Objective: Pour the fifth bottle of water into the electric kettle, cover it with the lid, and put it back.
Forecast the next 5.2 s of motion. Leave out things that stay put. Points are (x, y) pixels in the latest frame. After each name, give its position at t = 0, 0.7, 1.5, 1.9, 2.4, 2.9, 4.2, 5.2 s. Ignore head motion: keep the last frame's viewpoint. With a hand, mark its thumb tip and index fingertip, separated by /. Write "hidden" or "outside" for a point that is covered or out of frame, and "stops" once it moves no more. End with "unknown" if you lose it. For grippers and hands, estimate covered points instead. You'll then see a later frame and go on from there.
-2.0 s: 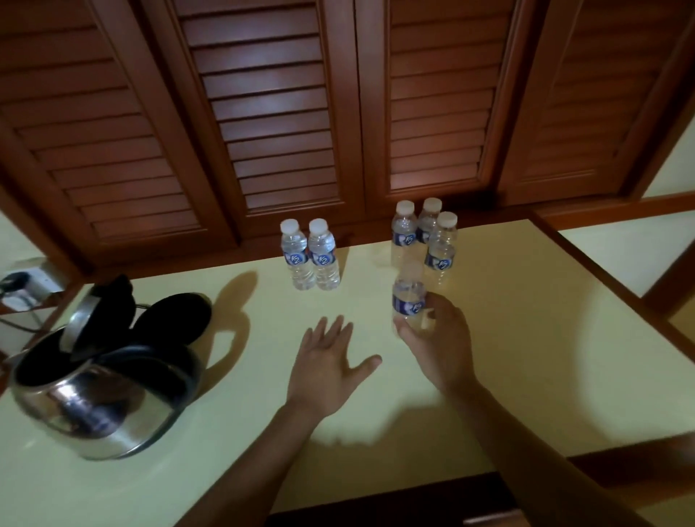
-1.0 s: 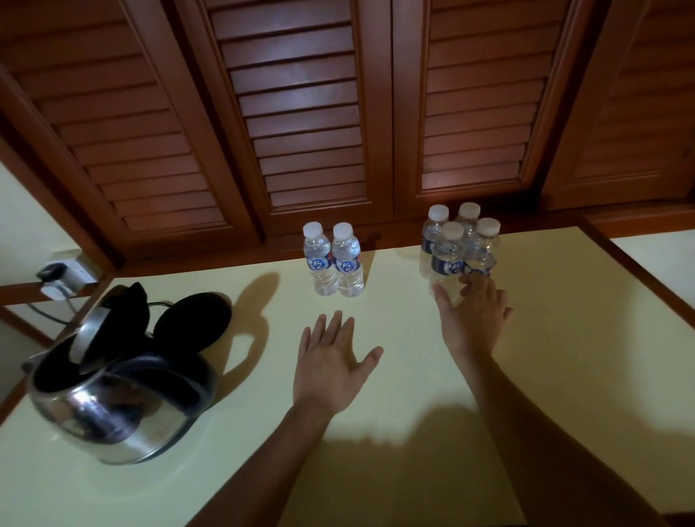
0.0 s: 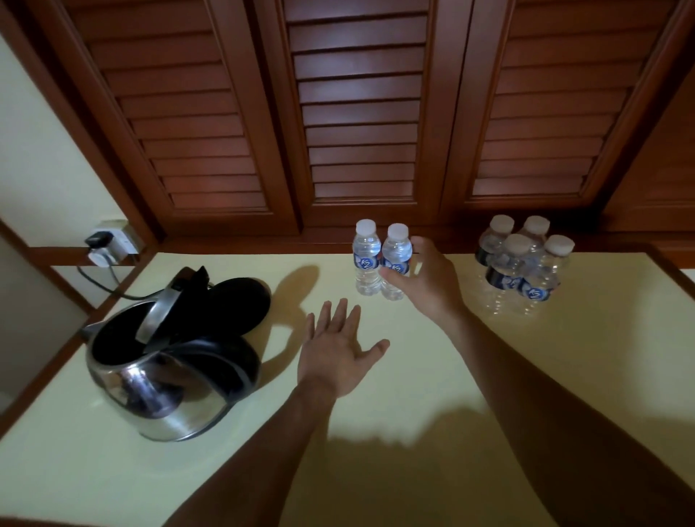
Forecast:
small clear water bottle with blue label: (395, 263) (403, 340) (67, 458) (28, 441) (36, 426) (39, 410) (22, 301) (68, 306)
white plastic bottle cap: (399, 230) (412, 297) (163, 363) outside outside hidden hidden hidden
left hand: (384, 339)/(355, 303) (413, 391)/(392, 339) (62, 522)/(69, 462) (14, 498)/(36, 429) (10, 491)/(55, 410) (57, 454)/(22, 416) (27, 341)/(10, 292) (40, 332)/(43, 283)
right hand: (383, 269)/(405, 246) (394, 340)/(414, 322) outside/(33, 466) outside outside (8, 450)/(41, 406) (219, 455)/(236, 431) (228, 454)/(240, 422)

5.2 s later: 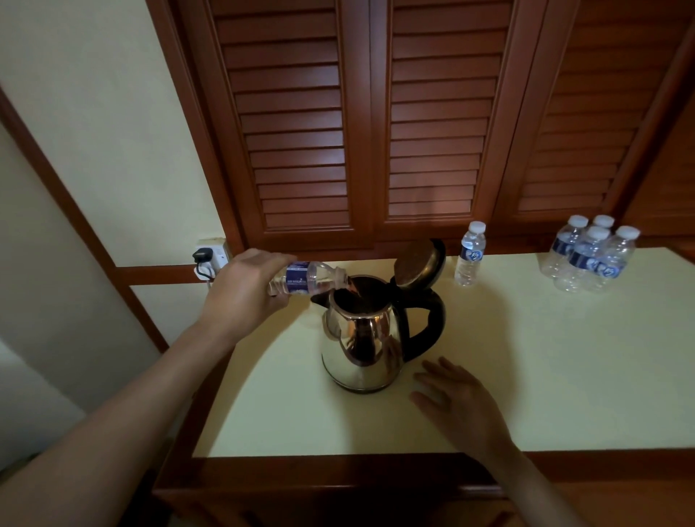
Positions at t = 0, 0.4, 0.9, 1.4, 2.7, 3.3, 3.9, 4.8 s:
small clear water bottle with blue label: (304, 278) (305, 275) (308, 273) (310, 272) (326, 242) (331, 259) (304, 358) (316, 378)
left hand: (283, 299)/(293, 259) (282, 296)/(293, 255) (285, 294)/(295, 254) (289, 290)/(299, 251) (307, 230)/(321, 211) (303, 273)/(313, 237) (331, 380)/(307, 354) (335, 404)/(318, 371)
right hand: (416, 399)/(414, 376) (416, 398)/(414, 377) (415, 397)/(413, 379) (416, 396)/(413, 376) (417, 396)/(413, 378) (416, 402)/(421, 391) (413, 404)/(420, 385) (316, 347)/(304, 326)

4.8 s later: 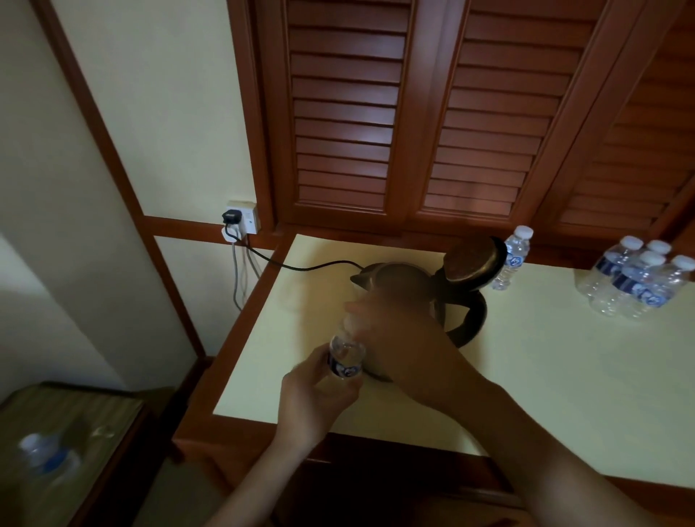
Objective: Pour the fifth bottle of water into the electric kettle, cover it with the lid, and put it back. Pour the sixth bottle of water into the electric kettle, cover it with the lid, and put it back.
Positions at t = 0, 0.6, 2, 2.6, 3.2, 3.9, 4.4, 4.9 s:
small clear water bottle with blue label: (346, 359) (348, 362) (373, 382) (587, 362) (694, 338) (679, 305) stops
white plastic bottle cap: hidden (351, 329) (373, 346) (619, 324) outside outside stops
left hand: (361, 387)/(351, 353) (361, 387)/(348, 353) (382, 419)/(379, 386) (622, 410)/(597, 346) (577, 350)/(529, 313) (573, 342)/(525, 309) (553, 331)/(508, 299) (525, 317)/(481, 289)
right hand: (359, 329)/(347, 305) (354, 333)/(334, 318) (352, 356)/(374, 339) (576, 377)/(589, 364) (677, 348)/outside (669, 321)/(686, 305) (671, 339)/outside (537, 276)/(549, 257)

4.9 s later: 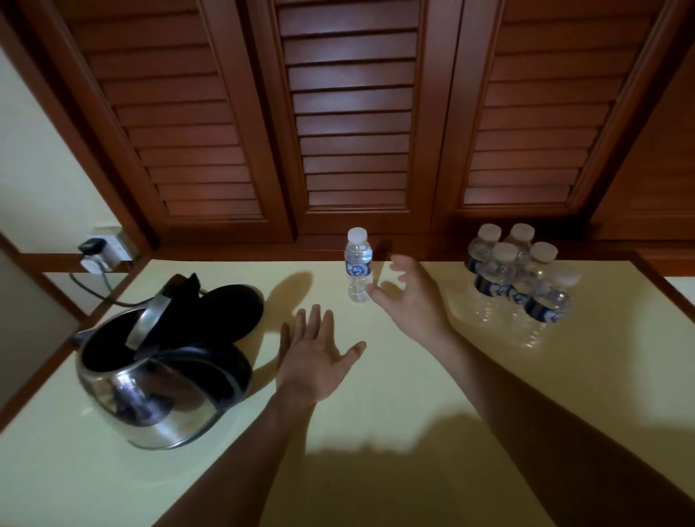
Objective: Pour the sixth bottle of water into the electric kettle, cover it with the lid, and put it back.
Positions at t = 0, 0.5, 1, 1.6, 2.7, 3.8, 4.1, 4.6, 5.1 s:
small clear water bottle with blue label: (358, 265) (363, 272) (381, 346) (207, 435) (48, 431) (64, 417) (54, 412) outside outside
white plastic bottle cap: (357, 234) (363, 242) (388, 309) (164, 410) hidden outside (78, 436) (209, 469) (220, 470)
left hand: (360, 341)/(326, 307) (361, 341)/(327, 306) (388, 390)/(362, 328) (188, 510)/(189, 439) (45, 474)/(10, 436) (59, 461)/(29, 425) (42, 455)/(36, 416) outside outside
right hand: (367, 290)/(390, 263) (349, 268)/(366, 265) (369, 347)/(382, 328) (115, 407)/(177, 407) outside outside (97, 487)/(102, 459) (200, 479)/(224, 447) (209, 476)/(232, 448)

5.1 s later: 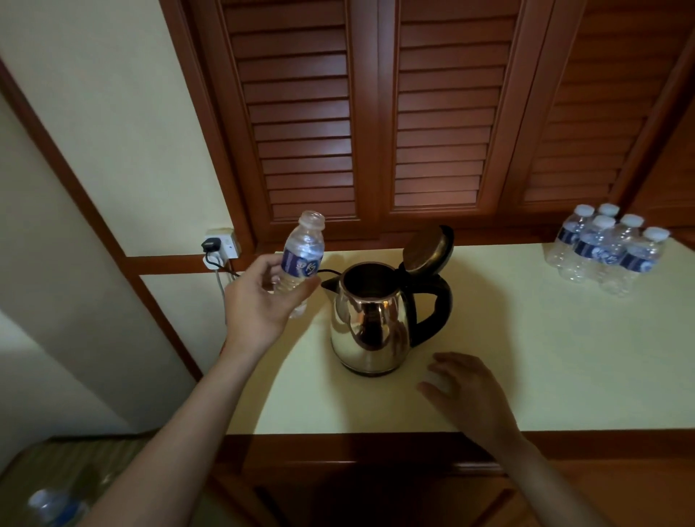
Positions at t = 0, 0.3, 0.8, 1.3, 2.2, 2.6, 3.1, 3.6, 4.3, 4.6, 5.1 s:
small clear water bottle with blue label: (300, 260) (313, 260) (315, 264) (315, 265) (318, 259) (319, 257) (328, 253) (338, 238) (349, 252) (337, 250) (329, 353)
white plastic bottle cap: (437, 381) (437, 380) (439, 380) (438, 380) (439, 380) (439, 380) (439, 381) (438, 380) (437, 379) (437, 380) (410, 359)
left hand: (318, 280)/(296, 261) (318, 285)/(304, 253) (306, 286)/(302, 249) (298, 281)/(299, 245) (302, 277)/(305, 238) (302, 271)/(304, 234) (302, 263)/(316, 232) (318, 234)/(332, 210) (327, 236)/(339, 225) (318, 271)/(314, 233) (350, 376)/(327, 354)

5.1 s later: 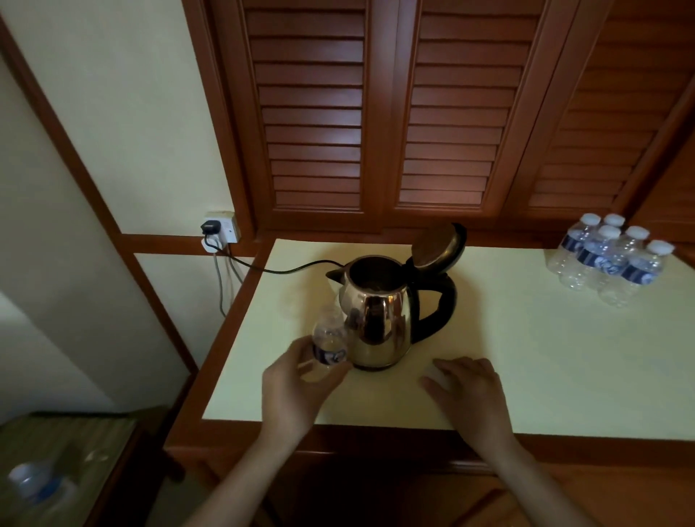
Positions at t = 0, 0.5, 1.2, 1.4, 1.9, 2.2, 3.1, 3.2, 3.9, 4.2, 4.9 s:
small clear water bottle with blue label: (330, 344) (335, 355) (337, 357) (338, 356) (339, 359) (338, 357) (616, 333) (626, 324) (626, 279) (625, 271) (625, 271)
white plastic bottle cap: (411, 355) (376, 325) (334, 327) (334, 326) (333, 330) (329, 329) (630, 307) (643, 297) (637, 255) (634, 249) (634, 249)
left hand: (351, 368)/(329, 345) (350, 378)/(338, 352) (349, 379)/(338, 363) (347, 379)/(339, 367) (353, 387)/(341, 359) (353, 387)/(340, 362) (544, 388)/(507, 336) (547, 373)/(506, 327) (547, 346)/(507, 310) (549, 345)/(508, 309) (537, 348)/(520, 328)
right hand: (425, 380)/(437, 369) (375, 335)/(375, 312) (347, 331)/(314, 319) (330, 333)/(328, 321) (318, 339)/(336, 324) (312, 344)/(332, 318) (591, 346)/(628, 325) (595, 340)/(631, 321) (608, 296)/(628, 294) (602, 293)/(631, 293) (598, 300)/(622, 308)

